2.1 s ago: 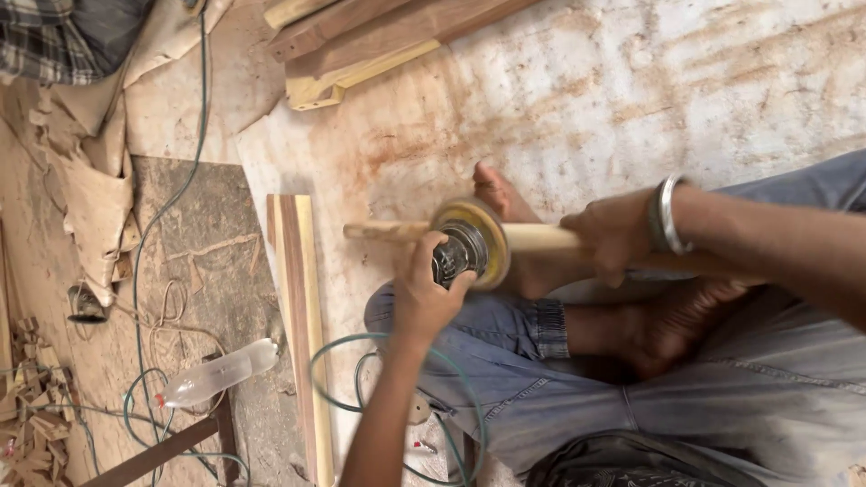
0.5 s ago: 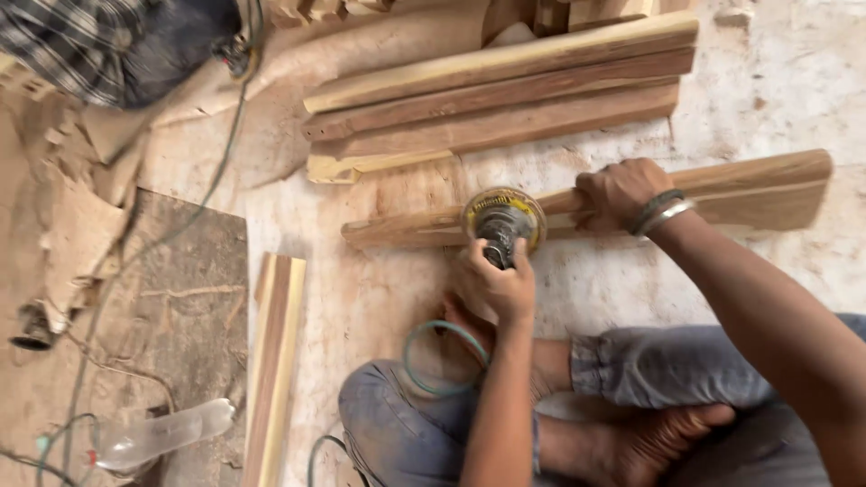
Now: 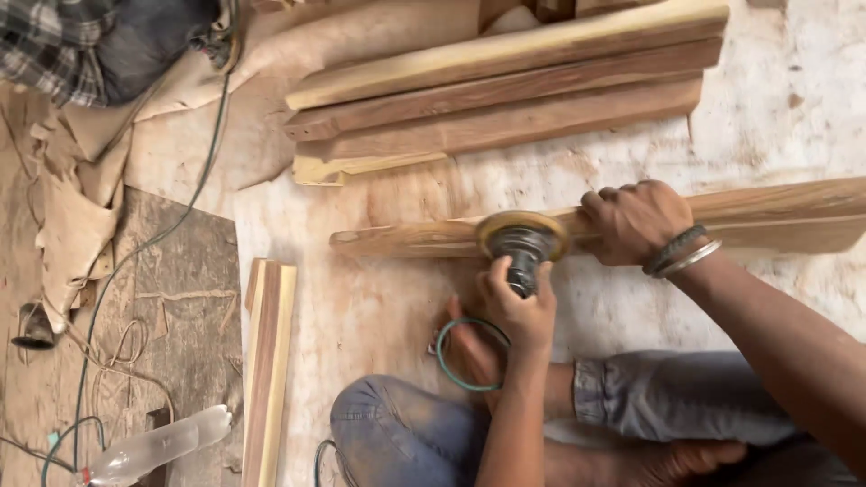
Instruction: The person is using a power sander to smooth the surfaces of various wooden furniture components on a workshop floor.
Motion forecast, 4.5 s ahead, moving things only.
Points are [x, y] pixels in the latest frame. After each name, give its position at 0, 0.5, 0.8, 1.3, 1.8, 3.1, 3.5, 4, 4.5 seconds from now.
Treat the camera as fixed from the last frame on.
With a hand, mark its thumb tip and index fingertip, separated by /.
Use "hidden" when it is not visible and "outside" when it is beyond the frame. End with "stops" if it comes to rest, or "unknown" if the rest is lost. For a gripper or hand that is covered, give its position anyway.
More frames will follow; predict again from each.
yellow and black orbital sander: [521, 246] [491, 225] [467, 230] [473, 222] [518, 242] [437, 239] [459, 253] [457, 226] [417, 231]
long tapered wooden furniture leg: [609, 227] [596, 218] [599, 241] [621, 232] [617, 203] [535, 233] [554, 233] [567, 228] [565, 243]
left hand: [550, 255]/[508, 250] [495, 238]/[480, 193] [477, 231]/[481, 203] [476, 236]/[462, 193] [527, 267]/[518, 241] [444, 253]/[411, 218] [481, 254]/[442, 255] [471, 239]/[429, 225] [426, 225]/[418, 207]
right hand: [575, 237]/[597, 204] [571, 229]/[581, 211] [574, 248]/[573, 231] [576, 239]/[587, 232] [577, 212]/[608, 203] [529, 245]/[546, 222] [537, 241]/[558, 219] [553, 247]/[572, 225] [542, 248]/[557, 238]

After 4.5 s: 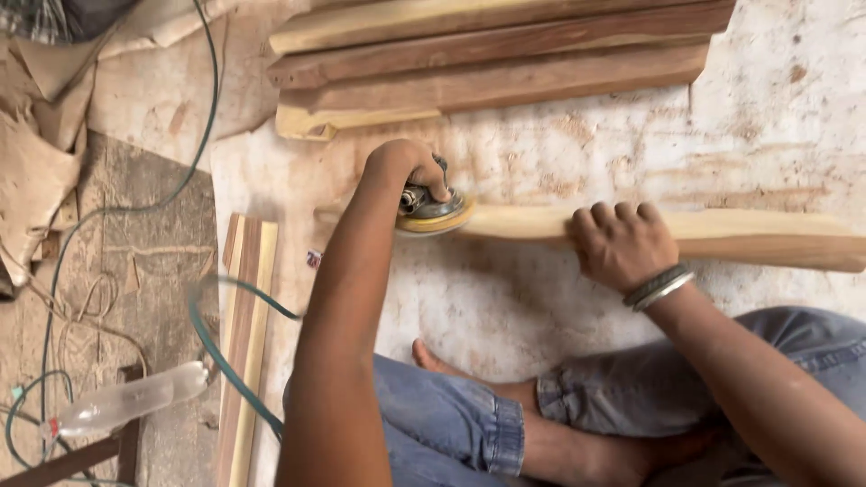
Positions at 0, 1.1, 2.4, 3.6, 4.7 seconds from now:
yellow and black orbital sander: [433, 204] [442, 203] [412, 165] [639, 194] [655, 193]
long tapered wooden furniture leg: [598, 229] [612, 195] [634, 195] [633, 211] [761, 206]
left hand: [446, 198]/[436, 177] [463, 221]/[422, 221] [431, 177]/[383, 164] [606, 255]/[573, 191] [489, 154]/[497, 179]
right hand: [573, 232]/[590, 222] [601, 217]/[624, 195] [613, 210]/[638, 198] [630, 222]/[672, 169] [663, 209]/[691, 154]

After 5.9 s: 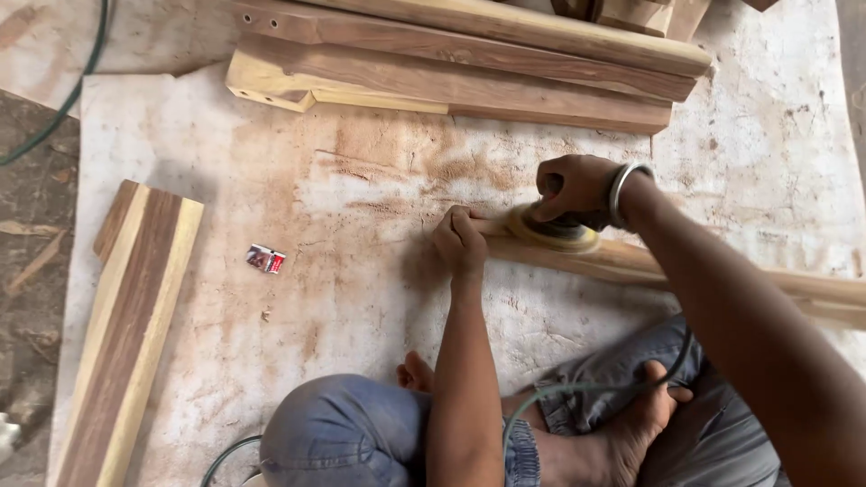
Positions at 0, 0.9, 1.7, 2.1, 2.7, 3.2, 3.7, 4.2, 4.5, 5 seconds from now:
yellow and black orbital sander: [556, 223] [565, 231] [571, 215] [591, 221] [619, 226] [655, 242] [661, 238] [680, 248] [636, 237] [530, 228]
long tapered wooden furniture leg: [670, 272] [680, 267] [695, 265] [688, 252] [712, 261] [718, 279] [714, 267] [682, 244] [695, 256] [691, 259]
left hand: [458, 208]/[476, 215] [463, 203]/[475, 212] [464, 207]/[479, 214] [469, 194]/[469, 208] [472, 199]/[482, 208] [470, 216]/[482, 223] [482, 192]/[490, 206] [466, 194]/[477, 214] [467, 191]/[481, 203] [457, 195]/[485, 223]
right hand: [534, 219]/[547, 196] [559, 254]/[565, 215] [558, 239]/[573, 204] [582, 252]/[595, 221] [601, 247]/[612, 215] [633, 230]/[649, 209] [639, 254]/[656, 226] [674, 254]/[695, 225] [633, 253]/[653, 216] [524, 243]/[526, 202]

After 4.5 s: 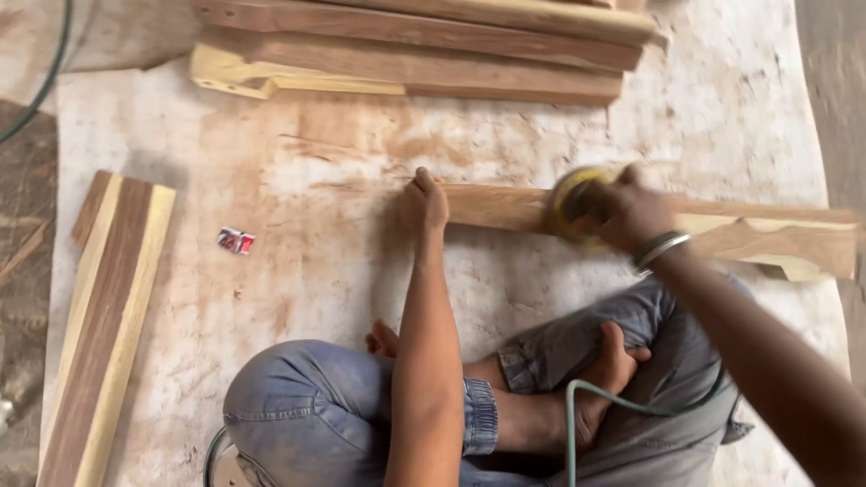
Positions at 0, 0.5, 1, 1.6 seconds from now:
yellow and black orbital sander: [583, 206] [482, 198] [471, 196] [480, 186]
long tapered wooden furniture leg: [641, 225] [636, 229] [616, 233] [625, 241]
left hand: [423, 165]/[439, 178] [415, 170]/[445, 199] [412, 188]/[430, 184] [426, 216]/[432, 217]
right hand: [580, 221]/[598, 185] [476, 212]/[478, 173] [451, 195]/[462, 171] [480, 202]/[489, 154]

